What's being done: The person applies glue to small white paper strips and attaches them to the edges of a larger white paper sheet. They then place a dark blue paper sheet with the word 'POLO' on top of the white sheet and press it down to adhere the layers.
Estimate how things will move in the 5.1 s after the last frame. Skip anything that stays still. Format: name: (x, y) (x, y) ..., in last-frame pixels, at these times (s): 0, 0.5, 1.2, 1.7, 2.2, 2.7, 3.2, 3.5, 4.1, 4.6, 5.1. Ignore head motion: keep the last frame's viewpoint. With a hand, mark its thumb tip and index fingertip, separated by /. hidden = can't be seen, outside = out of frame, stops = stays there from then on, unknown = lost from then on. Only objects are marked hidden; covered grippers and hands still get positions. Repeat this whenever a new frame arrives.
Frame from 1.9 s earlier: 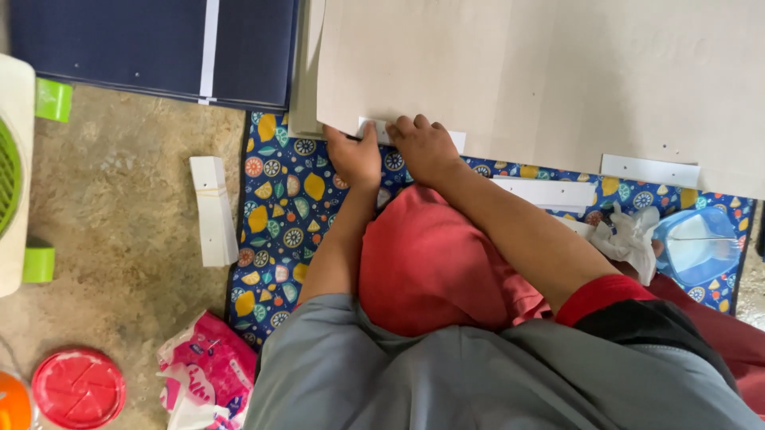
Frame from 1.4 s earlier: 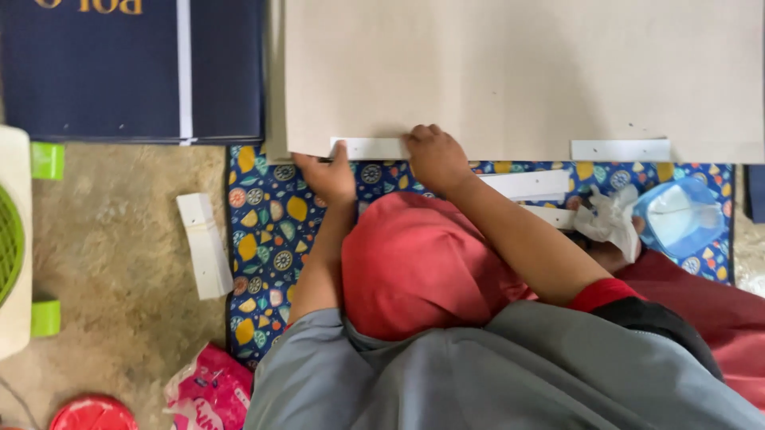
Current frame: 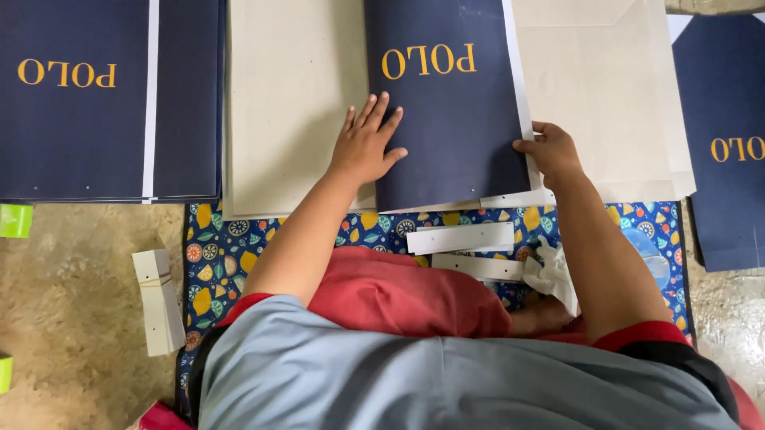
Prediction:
navy POLO paper bag sheet with white reverse: (490, 102) (482, 100) (477, 119) (479, 118) (476, 114) (474, 118) (476, 118) (496, 106) (591, 132) (549, 123) (503, 120)
left hand: (404, 152)/(398, 112) (408, 155)/(406, 117) (411, 153)/(409, 114) (407, 152)/(405, 115) (405, 152)/(403, 114) (407, 156)/(405, 118) (405, 154)/(402, 117) (419, 154)/(404, 120) (522, 144)/(536, 137) (462, 148)/(476, 144) (477, 190)/(494, 173)
right hand: (517, 146)/(532, 128) (522, 145)/(534, 128) (524, 141)/(535, 121) (519, 144)/(526, 125) (513, 142)/(526, 107) (392, 199)/(373, 185) (379, 202)/(379, 191) (447, 173)/(446, 171) (612, 239)/(625, 235) (590, 204)/(578, 213) (649, 128)/(634, 127)

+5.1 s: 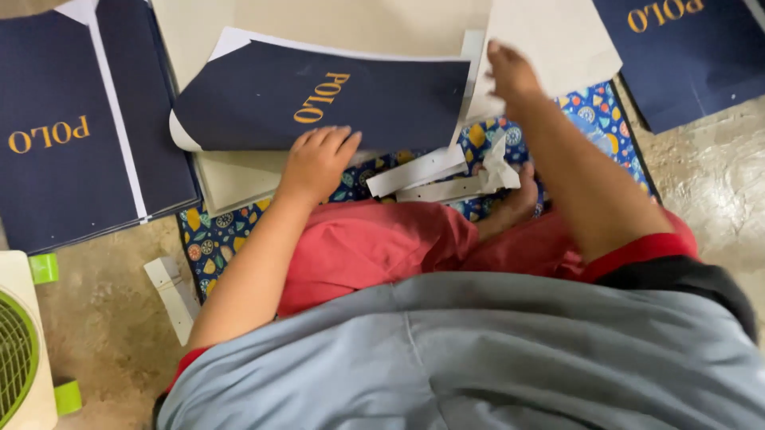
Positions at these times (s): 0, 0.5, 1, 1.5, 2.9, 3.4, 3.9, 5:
navy POLO paper bag sheet with white reverse: (341, 84) (361, 118) (382, 100) (389, 95) (382, 96) (382, 97) (380, 96) (391, 92)
left hand: (347, 152)/(356, 132) (412, 153)/(420, 132) (366, 147)/(369, 118) (364, 151)/(378, 116) (383, 147)/(377, 119) (368, 139)/(356, 119) (342, 142)/(327, 127) (369, 146)/(334, 123)
right hand: (494, 44)/(495, 46) (484, 146)/(485, 117) (527, 98)/(526, 99) (511, 117)/(499, 92) (412, 144)/(409, 114) (410, 151)/(410, 118) (407, 152)/(409, 121) (395, 158)/(395, 130)

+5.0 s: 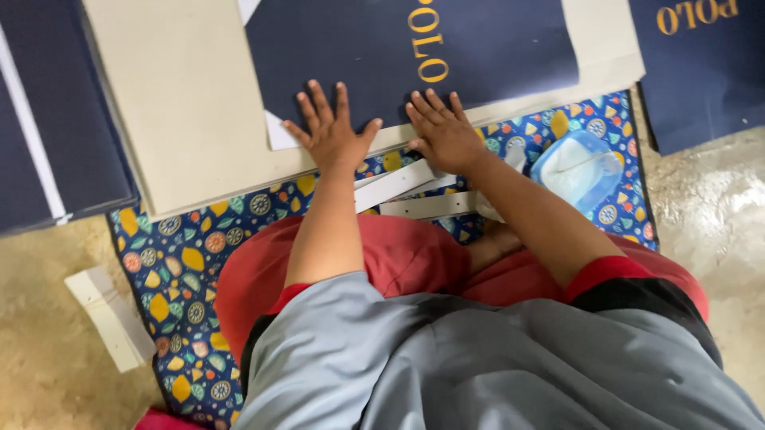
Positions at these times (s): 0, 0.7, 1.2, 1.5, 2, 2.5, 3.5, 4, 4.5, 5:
navy POLO paper bag sheet with white reverse: (412, 57) (413, 56) (410, 56) (410, 53) (412, 52) (417, 58) (422, 56) (418, 32) (421, 30) (412, 24)
left hand: (378, 121)/(337, 87) (378, 116)/(336, 81) (348, 113)/(317, 91) (359, 120)/(309, 94) (365, 119)/(312, 89) (367, 118)/(314, 88) (363, 118)/(319, 84) (358, 115)/(312, 78) (363, 115)/(315, 78) (335, 99)/(308, 82)
right hand: (410, 140)/(410, 104) (441, 128)/(460, 80) (393, 150)/(396, 110) (393, 146)/(398, 108) (398, 147)/(400, 110) (487, 123)/(495, 95) (367, 156)/(381, 120) (516, 113)/(531, 84) (564, 92)/(581, 90) (516, 126)/(528, 79)

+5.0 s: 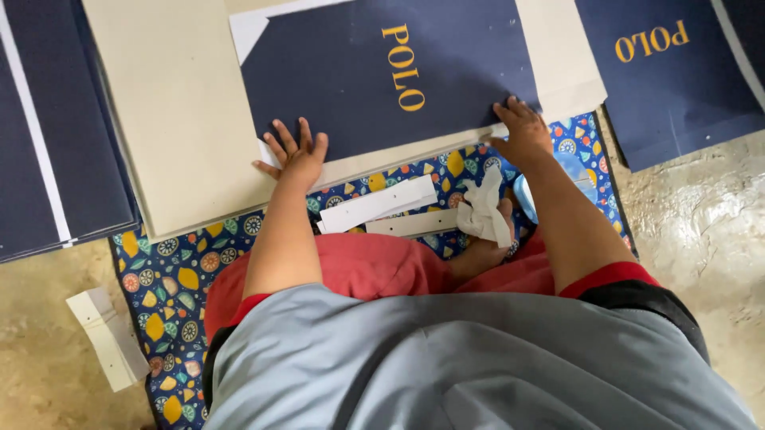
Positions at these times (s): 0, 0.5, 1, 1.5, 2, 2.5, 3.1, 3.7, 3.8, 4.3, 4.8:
navy POLO paper bag sheet with white reverse: (385, 66) (362, 71) (358, 97) (364, 103) (316, 119) (306, 119) (302, 125) (317, 121) (322, 117) (325, 111) (316, 122)
left hand: (322, 133)/(298, 121) (409, 162)/(398, 168) (262, 187)/(249, 159) (237, 201)/(218, 177) (253, 160)/(223, 142) (343, 149)/(325, 130) (346, 158)/(337, 131) (359, 162)/(359, 131) (349, 159)/(359, 130) (311, 130)/(311, 107) (267, 202)/(256, 165)
right hand: (489, 146)/(493, 104) (475, 150)/(475, 145) (465, 126)/(470, 110) (535, 130)/(556, 116) (425, 130)/(430, 105) (354, 159)/(346, 138) (387, 125)/(391, 88) (425, 125)/(426, 99) (425, 126)/(426, 112) (390, 152)/(395, 124) (345, 164)/(330, 129)

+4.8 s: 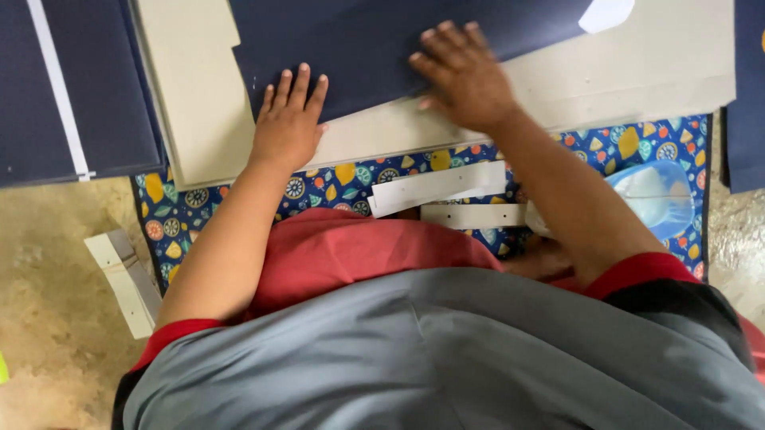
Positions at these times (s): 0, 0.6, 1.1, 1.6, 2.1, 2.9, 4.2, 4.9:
navy POLO paper bag sheet with white reverse: (400, 42) (416, 53) (422, 51) (423, 51) (425, 51) (421, 54) (420, 34) (413, 27)
left hand: (323, 126)/(320, 79) (343, 122)/(340, 85) (349, 123)/(342, 84) (361, 129)/(352, 91) (355, 137)/(352, 99) (351, 135)/(347, 99) (350, 108)/(332, 71) (353, 104)/(329, 68)
right hand: (421, 101)/(415, 53) (431, 101)/(426, 69) (428, 108)/(427, 71) (432, 113)/(428, 80) (434, 111)/(427, 82) (418, 135)/(421, 102) (389, 142)/(400, 93) (451, 114)/(469, 71)

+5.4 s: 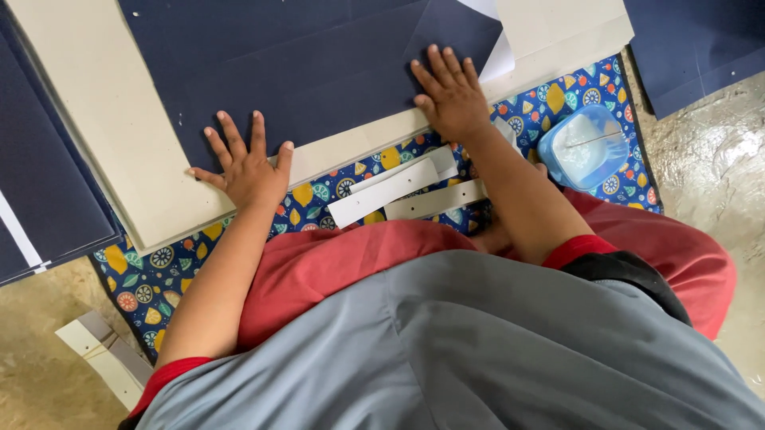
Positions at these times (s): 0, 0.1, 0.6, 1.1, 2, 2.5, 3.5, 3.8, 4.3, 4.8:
navy POLO paper bag sheet with white reverse: (317, 60) (317, 63) (321, 64) (362, 35) (378, 56) (381, 60) (373, 69) (366, 74) (366, 73) (407, 41)
left hand: (286, 143)/(255, 116) (285, 144)/(254, 117) (316, 149)/(271, 109) (393, 100)/(401, 75) (400, 111)/(410, 99) (451, 104)/(459, 96) (459, 111)/(465, 117) (456, 109)/(458, 114) (430, 109)/(426, 100) (360, 111)/(354, 116)
right hand: (414, 98)/(414, 62) (426, 94)/(428, 55) (509, 59)/(518, 37) (590, 21)/(584, 14) (547, 70)/(557, 58) (555, 53)/(557, 56) (619, 4)/(614, 27) (522, 80)/(534, 47) (506, 74)/(513, 64) (562, 50)/(565, 55)

